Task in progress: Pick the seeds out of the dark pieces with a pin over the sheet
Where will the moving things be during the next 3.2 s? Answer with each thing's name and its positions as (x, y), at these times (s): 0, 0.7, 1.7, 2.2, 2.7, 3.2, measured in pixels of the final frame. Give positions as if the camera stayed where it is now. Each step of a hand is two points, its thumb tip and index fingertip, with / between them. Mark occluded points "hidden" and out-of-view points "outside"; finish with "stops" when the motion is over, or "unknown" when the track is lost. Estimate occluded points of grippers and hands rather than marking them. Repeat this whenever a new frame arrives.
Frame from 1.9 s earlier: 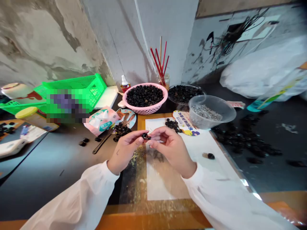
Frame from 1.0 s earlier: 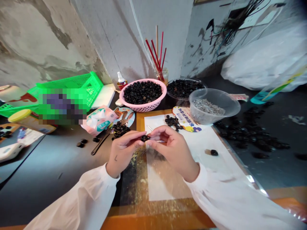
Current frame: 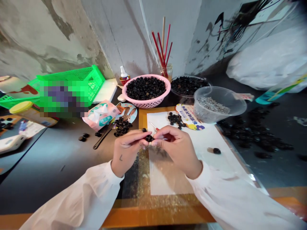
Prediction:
small black piece: (149, 138) (150, 139) (151, 142) (154, 145) (159, 137) hidden
left hand: (149, 139)/(150, 133) (150, 140)/(152, 135) (150, 142)/(151, 143) (154, 145)/(155, 147) (145, 136)/(148, 132) (125, 125)/(126, 120)
right hand: (148, 142)/(155, 139) (151, 142)/(149, 130) (153, 143)/(141, 136) (154, 146)/(152, 148) (158, 140)/(157, 137) (232, 136)/(230, 129)

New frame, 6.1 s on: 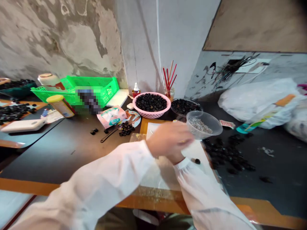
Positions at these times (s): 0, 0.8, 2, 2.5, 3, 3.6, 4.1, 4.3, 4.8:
left hand: (193, 141)/(190, 143) (145, 135)/(143, 136) (146, 141)/(147, 142) (146, 138)/(148, 137) (146, 139)/(149, 138) (146, 140)/(150, 140) (145, 138)/(149, 129) (135, 127)/(135, 125) (142, 133)/(143, 128)

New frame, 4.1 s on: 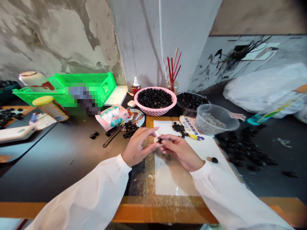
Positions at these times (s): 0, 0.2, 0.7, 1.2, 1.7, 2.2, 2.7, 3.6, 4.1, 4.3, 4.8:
small black piece: hidden hidden (149, 132) (156, 139) (156, 139) (157, 139) (157, 141) (157, 140) (158, 142) (158, 143) (159, 146)
left hand: (156, 140)/(158, 129) (141, 128)/(141, 124) (151, 134)/(150, 128) (160, 144)/(158, 137) (159, 145)/(158, 136) (160, 145)/(158, 136) (162, 146)/(158, 140) (161, 143)/(158, 136) (162, 145)/(161, 139) (163, 146)/(161, 139) (160, 147)/(164, 141)
right hand: (161, 141)/(158, 138) (164, 137)/(163, 134) (161, 141)/(162, 138) (159, 145)/(160, 141) (160, 144)/(161, 140) (160, 144)/(161, 140) (160, 144)/(161, 141) (163, 143)/(160, 138) (160, 144)/(161, 137) (160, 145)/(158, 137) (159, 148)/(158, 153)

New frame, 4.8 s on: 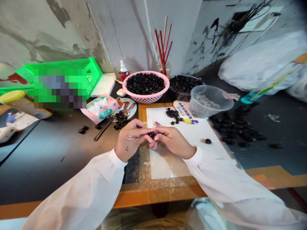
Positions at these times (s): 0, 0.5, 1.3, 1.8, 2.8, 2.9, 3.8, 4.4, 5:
small black piece: (152, 134) (153, 136) (155, 143) (158, 146) hidden hidden hidden hidden hidden
small black piece: (151, 134) (153, 136) (154, 143) (157, 146) hidden hidden hidden hidden hidden
small black piece: hidden hidden hidden hidden hidden hidden (172, 122) (165, 123) (157, 124)
left hand: (152, 135)/(155, 129) (152, 137)/(157, 130) (156, 144)/(158, 135) (159, 151)/(165, 138) (112, 113)/(114, 111) (119, 118)/(120, 116) (145, 131)/(143, 138) (149, 137)/(147, 140) (148, 130)/(148, 131)
right hand: (151, 136)/(150, 141) (153, 135)/(155, 147) (153, 150)/(153, 152) (154, 155)/(156, 155) (216, 129)/(210, 123) (215, 131)/(209, 124) (172, 124)/(171, 123) (157, 127)/(153, 126) (155, 129)/(157, 119)

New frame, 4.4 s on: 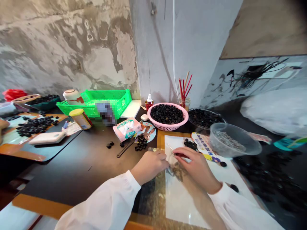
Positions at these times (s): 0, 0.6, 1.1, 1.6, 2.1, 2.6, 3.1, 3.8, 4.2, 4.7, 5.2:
small black piece: (186, 154) (177, 153) (173, 157) (175, 156) (174, 157) (171, 157) hidden hidden (170, 158) (170, 159) (171, 157)
left hand: (167, 165)/(164, 167) (168, 157)/(167, 158) (170, 155)/(168, 156) (170, 154)/(168, 156) (170, 157)/(169, 157) (173, 156)/(169, 156) (174, 157)/(169, 159) (170, 157)/(171, 159) (170, 153)/(169, 155) stops
right hand: (177, 156)/(173, 154) (175, 158)/(178, 148) (173, 160)/(171, 153) (175, 158)/(172, 157) (173, 160)/(174, 152) (170, 162)/(173, 150) (169, 163)/(176, 156) (172, 160)/(169, 158) (170, 162)/(171, 151) (170, 162)/(171, 151) (170, 160)/(174, 151)

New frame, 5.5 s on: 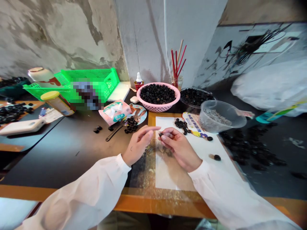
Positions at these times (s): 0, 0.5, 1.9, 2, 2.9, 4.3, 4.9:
small black piece: (160, 135) (161, 136) (158, 139) (158, 140) (158, 141) (158, 139) (160, 141)
small black piece: (147, 135) (151, 135) (156, 138) (156, 140) (157, 141) (157, 139) (159, 141)
left hand: (153, 131)/(160, 129) (157, 138)/(154, 133) (159, 142)/(158, 137) (160, 143)/(158, 138) (160, 143)/(158, 138) (162, 143)/(163, 137) (163, 144)/(163, 150)
right hand: (161, 136)/(164, 134) (160, 138)/(163, 136) (158, 142)/(161, 138) (158, 142)/(162, 139) (159, 144)/(162, 135) (165, 140)/(157, 136) (165, 143)/(154, 137)

